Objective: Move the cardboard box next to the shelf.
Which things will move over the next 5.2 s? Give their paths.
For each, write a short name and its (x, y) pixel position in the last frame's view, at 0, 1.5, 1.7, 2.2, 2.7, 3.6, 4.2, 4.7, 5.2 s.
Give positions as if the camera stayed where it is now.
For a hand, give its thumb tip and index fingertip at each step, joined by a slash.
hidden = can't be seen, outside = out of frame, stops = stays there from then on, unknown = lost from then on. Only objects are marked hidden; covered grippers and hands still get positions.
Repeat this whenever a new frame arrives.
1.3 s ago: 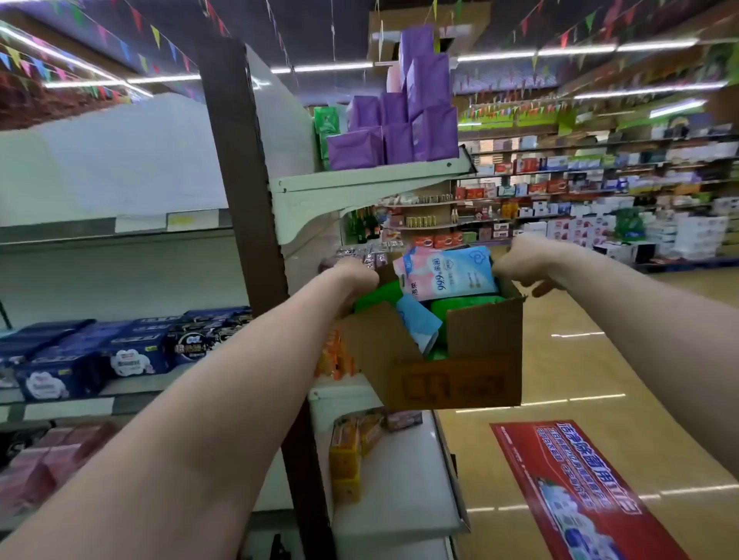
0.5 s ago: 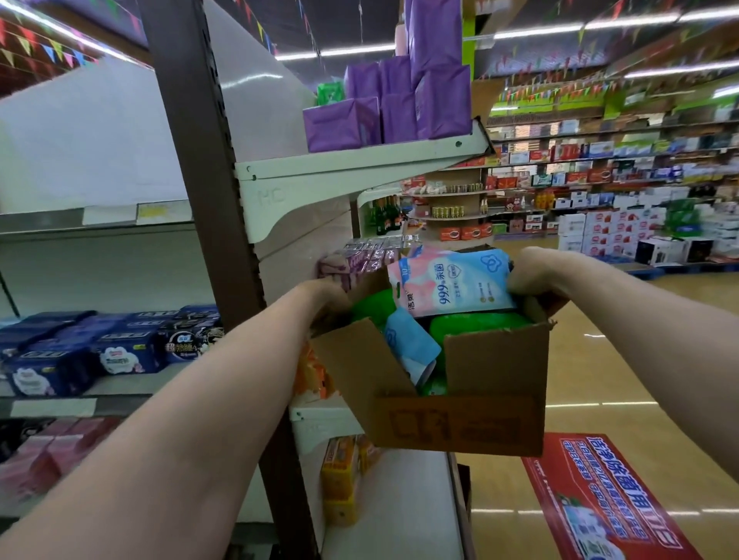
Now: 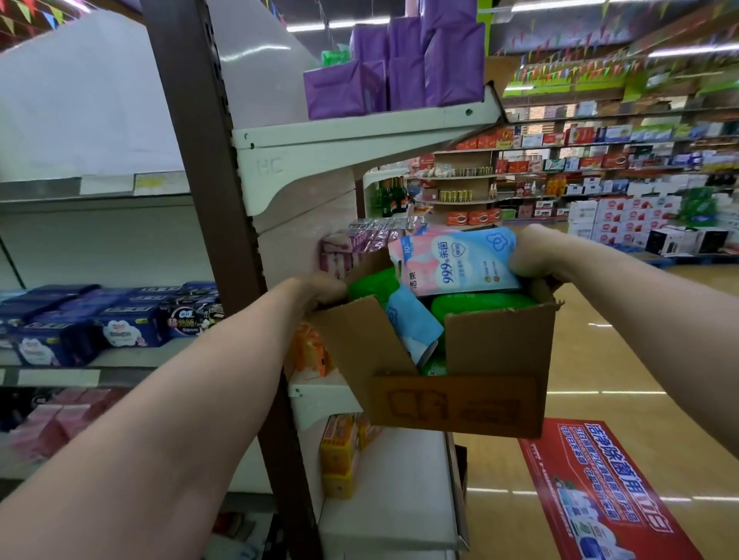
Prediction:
open brown cardboard box: (441, 352) outside outside outside outside hidden hidden hidden hidden
pair of pink and blue wet wipe packs: (455, 262) (200, 364) (50, 380) outside outside hidden hidden hidden hidden
left hand: (342, 300)/(343, 311) outside outside unknown
right hand: (510, 270)/(522, 263) (311, 381)/(337, 371) (179, 382)/(199, 376) outside outside outside outside outside outside

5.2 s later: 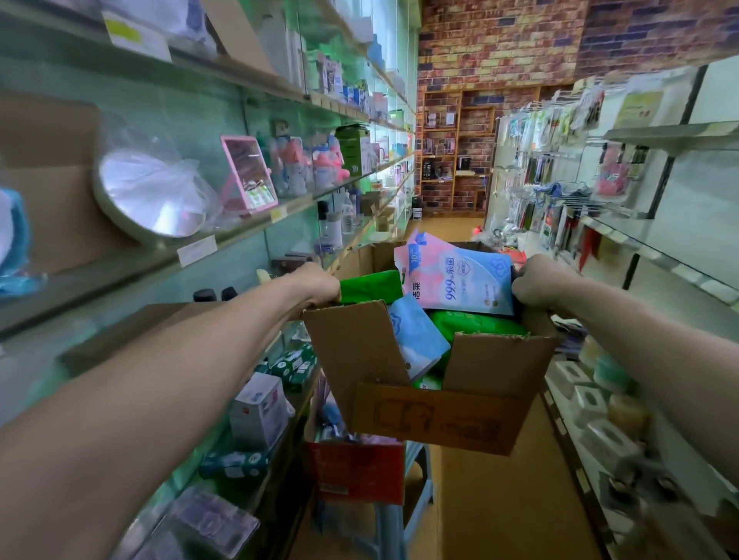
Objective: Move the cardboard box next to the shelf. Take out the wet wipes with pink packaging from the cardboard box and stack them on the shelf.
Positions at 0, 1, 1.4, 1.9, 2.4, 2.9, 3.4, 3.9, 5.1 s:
open brown cardboard box: (430, 364) (370, 363) (362, 370) (368, 375) (364, 380) (368, 375) stops
pair of pink and blue wet wipe packs: (455, 277) (386, 325) (378, 340) (384, 351) (380, 358) (383, 353) (382, 352) (363, 365) (381, 356)
left hand: (335, 297)/(327, 296) (316, 340)/(317, 343) (314, 349)/(314, 354) (324, 353)/(322, 358) (320, 362)/(320, 367) (334, 353)/(331, 342) (338, 360)/(341, 358) (342, 376)/(345, 368) (376, 352)/(371, 344)
right hand: (525, 284)/(529, 295) (418, 332)/(414, 336) (405, 347)/(404, 349) (412, 360)/(410, 360) (407, 364)/(406, 362) (411, 355)/(411, 355) (365, 364)/(366, 362) (364, 355)/(364, 356) (393, 359)/(398, 345)

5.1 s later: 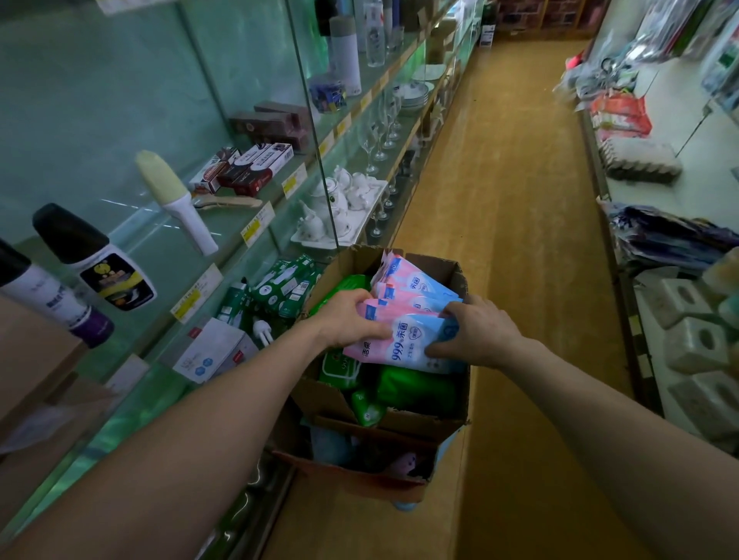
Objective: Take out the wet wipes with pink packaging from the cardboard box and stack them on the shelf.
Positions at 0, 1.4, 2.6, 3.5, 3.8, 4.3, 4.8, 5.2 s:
pair of pink and blue wet wipe packs: (402, 337) outside hidden hidden hidden hidden hidden hidden
left hand: (391, 333)/(383, 313) outside unknown
right hand: (423, 347)/(437, 308) outside unknown

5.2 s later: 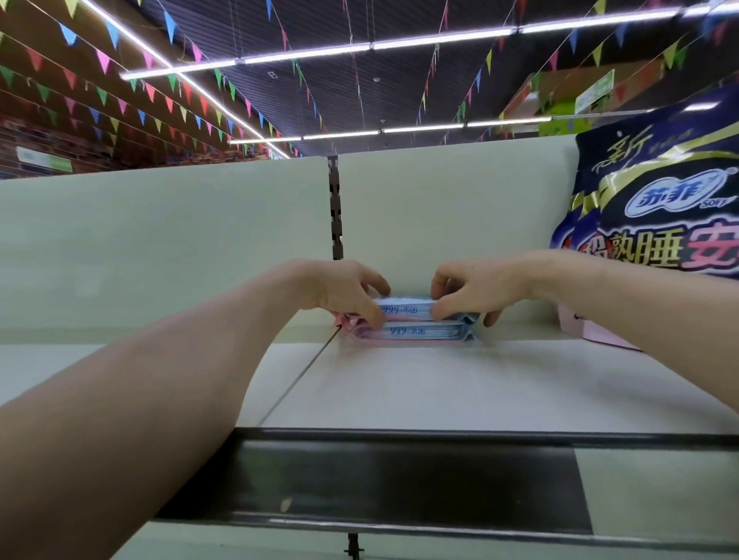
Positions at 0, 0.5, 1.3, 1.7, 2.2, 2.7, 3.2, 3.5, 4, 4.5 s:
pair of pink and blue wet wipe packs: (409, 320) (402, 319) (397, 320) (395, 321) (393, 321) (397, 332) (397, 332) hidden hidden hidden
left hand: (380, 320)/(389, 290) (363, 335)/(382, 298) (361, 328)/(380, 298) (353, 319)/(373, 306) (369, 315)/(371, 306) (311, 299)/(320, 275) outside unknown
right hand: (430, 313)/(435, 302) (445, 331)/(430, 298) (443, 327)/(429, 304) (428, 305)/(418, 302) (427, 305)/(419, 308) (370, 290)/(353, 287) outside unknown

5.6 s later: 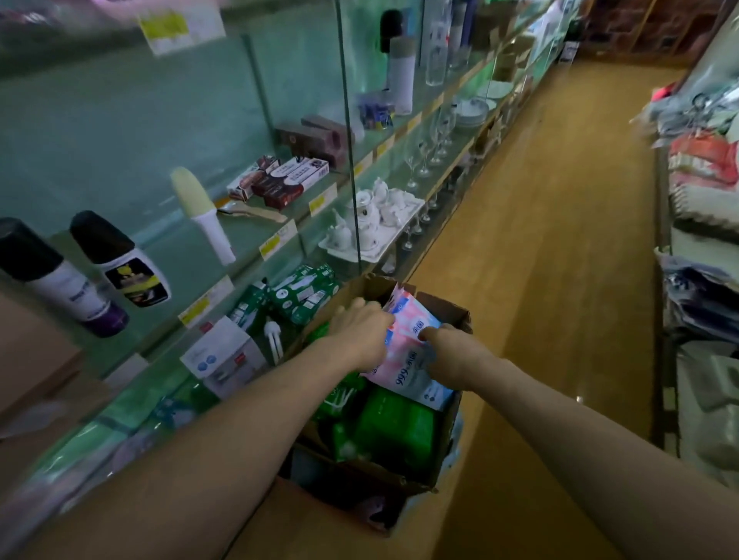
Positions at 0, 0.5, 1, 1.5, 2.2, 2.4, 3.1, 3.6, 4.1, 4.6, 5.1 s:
pair of pink and blue wet wipe packs: (411, 352) (414, 356) (416, 349) (414, 287) (703, 134) outside hidden hidden hidden hidden hidden
left hand: (380, 341)/(388, 323) (401, 364)/(403, 325) (396, 341)/(358, 293) (406, 269)/(411, 279) (727, 68)/(701, 113) outside unknown
right hand: (430, 355)/(421, 335) (419, 371)/(426, 337) (421, 371)/(433, 343) (418, 286)/(425, 293) (679, 140)/(712, 87) outside unknown

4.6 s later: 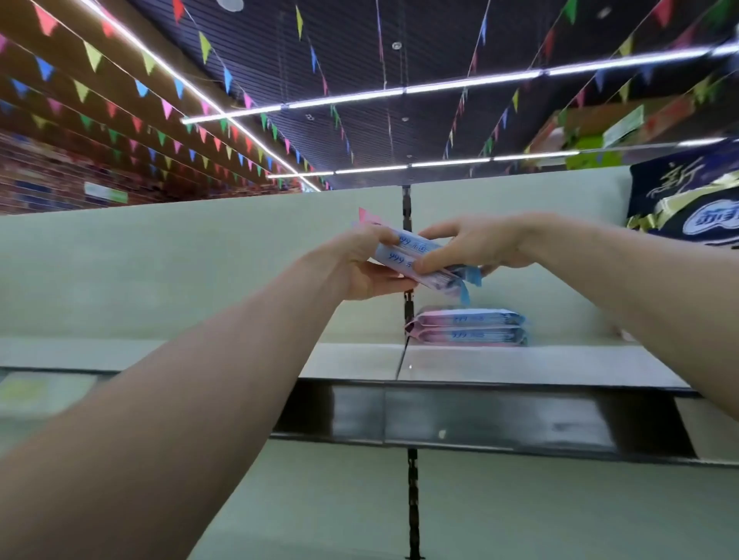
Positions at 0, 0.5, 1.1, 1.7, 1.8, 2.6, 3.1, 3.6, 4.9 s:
pair of pink and blue wet wipe packs: (416, 257) (443, 262) (473, 278) (469, 288) (469, 288) (477, 289) (474, 291) (474, 290) (438, 302)
left hand: (402, 247)/(404, 252) (408, 255)/(413, 256) (429, 293)/(432, 290) (436, 301)/(424, 268) (437, 297)/(431, 273) (441, 293)/(437, 294) (453, 291)/(464, 270) (457, 284)/(474, 279) (1, 361)/(21, 321)
right hand: (408, 268)/(406, 248) (434, 272)/(427, 256) (473, 288)/(449, 265) (484, 285)/(468, 271) (491, 285)/(479, 278) (499, 304)/(490, 276) (481, 293)/(475, 277) (487, 280)/(477, 283) (47, 350)/(43, 329)

